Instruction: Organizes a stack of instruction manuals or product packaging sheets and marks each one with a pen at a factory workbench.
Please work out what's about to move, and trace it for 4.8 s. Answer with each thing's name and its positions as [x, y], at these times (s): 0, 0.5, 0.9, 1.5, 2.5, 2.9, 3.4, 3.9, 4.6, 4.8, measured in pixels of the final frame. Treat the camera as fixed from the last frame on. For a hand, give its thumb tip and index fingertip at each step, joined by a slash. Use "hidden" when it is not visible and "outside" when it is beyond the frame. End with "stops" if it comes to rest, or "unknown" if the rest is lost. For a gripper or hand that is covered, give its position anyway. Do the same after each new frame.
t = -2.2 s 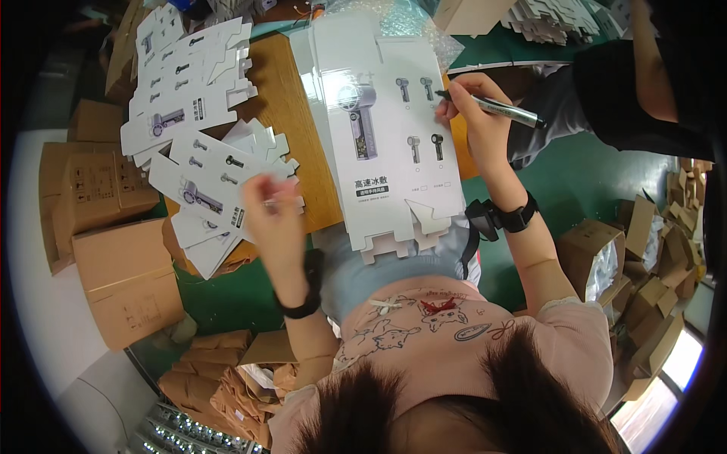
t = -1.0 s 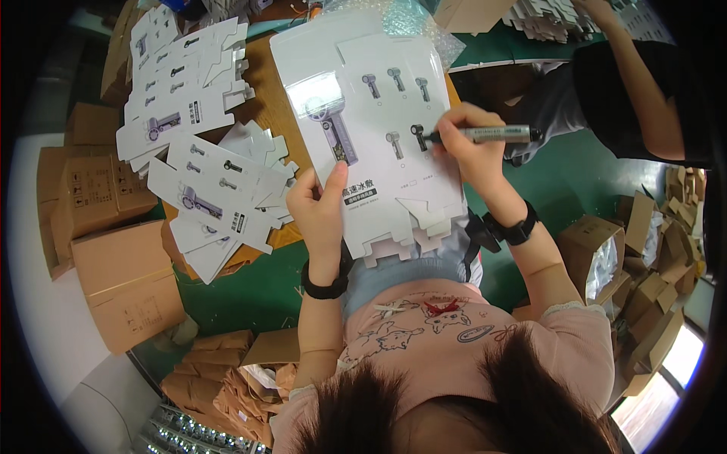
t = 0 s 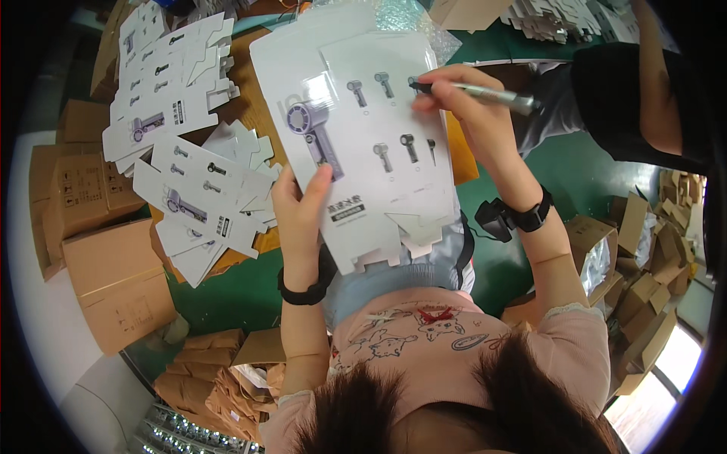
black and silver marker pen: [477, 93] [461, 102] [460, 113] [461, 113] [462, 192] [536, 126] [481, 106] [491, 159] [512, 146] [526, 119]
flat white fan packaging sheet: [354, 142] [348, 138] [348, 138] [347, 139] [349, 139] [215, 177] [214, 183] stops
flat white fan packaging sheet: hidden hidden hidden hidden hidden [375, 138] [373, 137] [363, 136] [241, 175] [191, 221]
left hand: [323, 168]/[322, 161] [325, 182]/[323, 176] [325, 183]/[323, 178] [325, 183]/[323, 175] [317, 160]/[318, 154] [195, 213]/[203, 202] [334, 161]/[307, 181] [326, 159]/[298, 189] [215, 211]/[218, 203] [179, 248]/[191, 238]
right hand: [450, 80]/[430, 76] [423, 92]/[416, 92] [414, 102]/[418, 106] [413, 102]/[417, 106] [414, 181]/[422, 182] [516, 103]/[501, 118] [443, 93]/[438, 102] [452, 140]/[449, 148] [482, 130]/[474, 136] [495, 95]/[485, 103]

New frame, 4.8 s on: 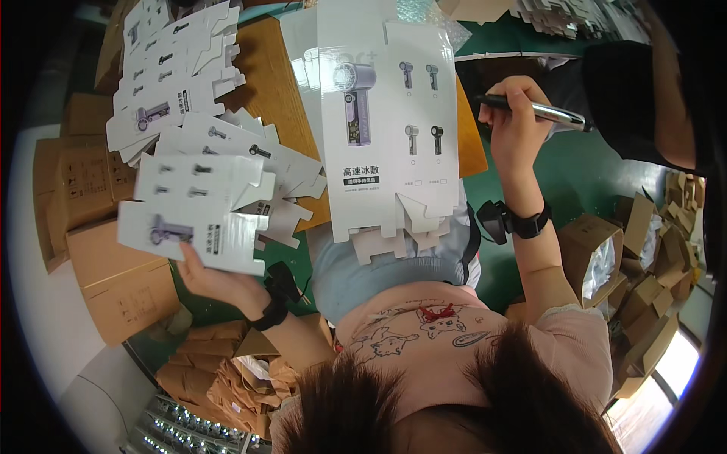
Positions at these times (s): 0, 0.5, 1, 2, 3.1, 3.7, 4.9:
black and silver marker pen: [537, 111] [491, 97] [497, 170] [540, 149] [241, 104] [237, 140] [278, 21]
bunch of flat white fan boxes: [233, 170] [233, 170] [233, 170] [233, 170] [233, 170] [225, 218] [121, 154]
flat white fan packaging sheet: [193, 212] [207, 191] [207, 191] hidden hidden hidden hidden
flat white fan packaging sheet: [386, 123] [386, 123] [381, 123] [206, 200] [209, 203] [221, 247] [115, 169]
left hand: [181, 240]/[193, 230] [299, 170]/[283, 194] [344, 151]/[319, 177] [221, 237]/[236, 246] [216, 264]/[213, 264] [245, 246]/[240, 230] [144, 170]/[130, 157]
right hand: [507, 86]/[496, 94] [459, 80]/[454, 88] [459, 150]/[458, 154] [522, 123]/[512, 132] [225, 139]/[227, 127] [231, 154]/[216, 146] [214, 83]/[190, 33]

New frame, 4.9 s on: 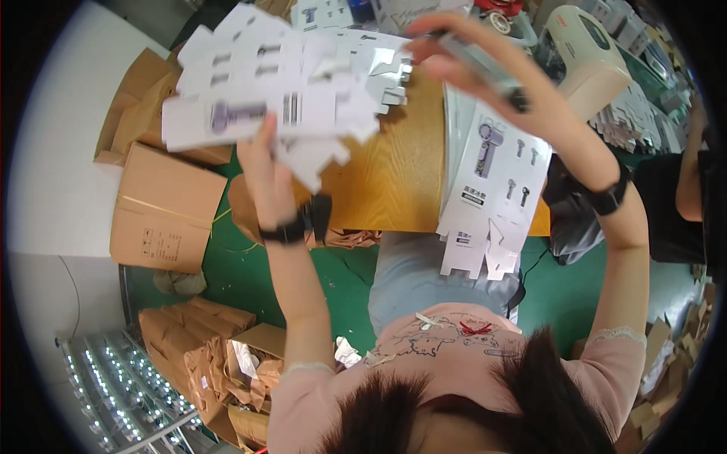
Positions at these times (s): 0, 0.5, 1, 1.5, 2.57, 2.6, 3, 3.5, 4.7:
black and silver marker pen: [479, 66] [670, 209] [627, 210] [580, 196] [546, 165] [547, 166] [549, 219] [548, 223] [564, 159]
bunch of flat white fan boxes: [267, 93] [338, 51] [351, 45] [373, 57] stops
flat white fan packaging sheet: [500, 168] [500, 168] [500, 168] [485, 167] [472, 172] [473, 173] [471, 175] [471, 172] [332, 182]
left hand: [278, 118]/[267, 102] [337, 41]/[309, 55] [334, 40]/[306, 55] [457, 181]/[442, 168] [450, 193]/[434, 188] [451, 193]/[434, 188] [448, 191]/[432, 188] [445, 187]/[432, 182] [459, 167]/[440, 178]
right hand: [432, 77]/[415, 38] [668, 196]/[659, 154] [624, 197]/[611, 162] [556, 180]/[553, 170] [512, 152]/[513, 156] [513, 152]/[515, 156] [514, 205]/[518, 209] [514, 212]/[518, 217] [537, 146]/[534, 153]

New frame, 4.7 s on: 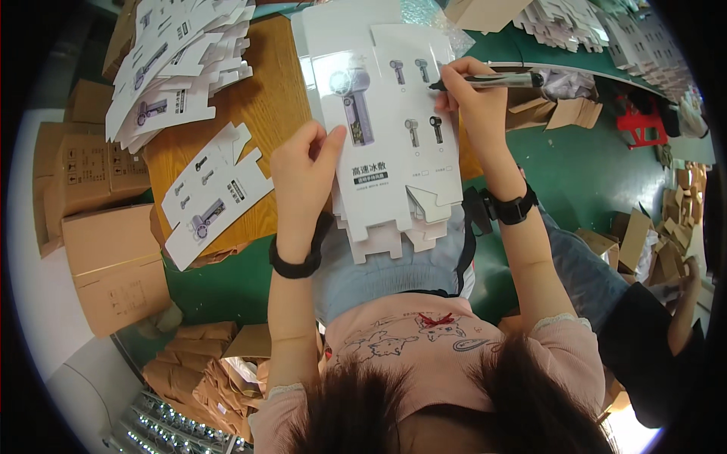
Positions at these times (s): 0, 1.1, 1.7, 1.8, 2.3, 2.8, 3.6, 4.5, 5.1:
black and silver marker pen: [488, 81] [507, 130] [482, 81] [469, 88] [467, 98] [462, 98] [476, 171] [483, 84] [489, 91]
flat white fan packaging sheet: [386, 123] [359, 134] [356, 147] [357, 148] [358, 147] [358, 146] [337, 134] [218, 187] [218, 187]
left hand: [341, 130]/[323, 151] [309, 148]/[303, 150] [328, 169]/[310, 160] [330, 171]/[311, 162] [332, 171]/[315, 165] [332, 171]/[318, 163] [299, 162]/[285, 147] [331, 143]/[315, 163] [325, 144]/[318, 141]
right hand: [444, 71]/[444, 81] [468, 114]/[456, 109] [451, 68]/[429, 61] [446, 70]/[425, 68] [414, 91]/[415, 97] [414, 93]/[414, 99] [428, 162]/[432, 168] [440, 79]/[437, 89] [446, 80]/[442, 87]

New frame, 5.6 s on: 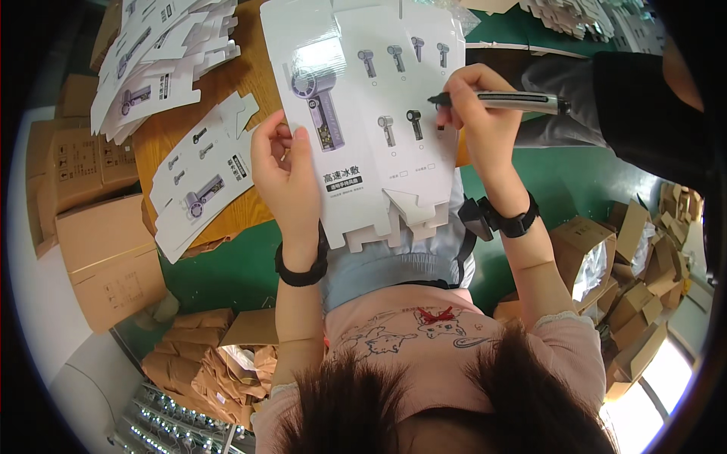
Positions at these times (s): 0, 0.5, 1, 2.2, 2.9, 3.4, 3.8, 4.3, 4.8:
black and silver marker pen: [500, 100] [474, 93] [479, 79] [471, 154] [544, 103] [479, 72] [476, 78] [471, 166] [504, 146]
flat white fan packaging sheet: [358, 119] [360, 118] [364, 122] [346, 114] [183, 167] [200, 185] stops
flat white fan packaging sheet: hidden hidden hidden hidden [362, 124] [365, 121] [370, 120] [364, 118] [330, 134]
left hand: [304, 132]/[287, 110] [313, 145]/[286, 118] [316, 144]/[288, 122] [297, 127]/[275, 117] [174, 210]/[160, 209] [326, 123]/[302, 114] [331, 121]/[311, 116] [328, 119]/[309, 118] [280, 146]/[255, 139]
right hand: [452, 82]/[447, 92] [427, 80]/[422, 89] [431, 70]/[429, 80] [418, 150]/[424, 152] [514, 77]/[501, 84] [435, 64]/[430, 74] [429, 70]/[428, 80] [425, 153]/[433, 158] [464, 133]/[462, 139]

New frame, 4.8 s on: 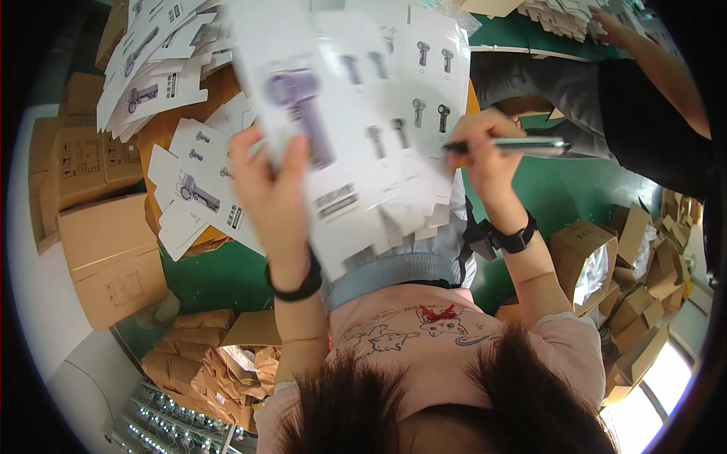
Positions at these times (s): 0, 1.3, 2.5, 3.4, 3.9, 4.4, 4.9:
black and silver marker pen: [508, 145] [481, 66] [505, 71] [476, 70] [478, 72] [509, 93] [463, 146]
flat white fan packaging sheet: [338, 131] [204, 174] stops
flat white fan packaging sheet: hidden [377, 104] [364, 117] [371, 118] [367, 114] [362, 110] [357, 98]
left hand: [289, 142]/[264, 135] [337, 132]/[315, 154] [320, 147]/[300, 170] [329, 147]/[310, 171] unknown
right hand: [469, 133]/[467, 138] [436, 55]/[434, 62] [508, 61]/[455, 49] [422, 60]/[426, 69] [427, 64]/[428, 73] [457, 76]/[455, 85] [411, 139]/[419, 139]

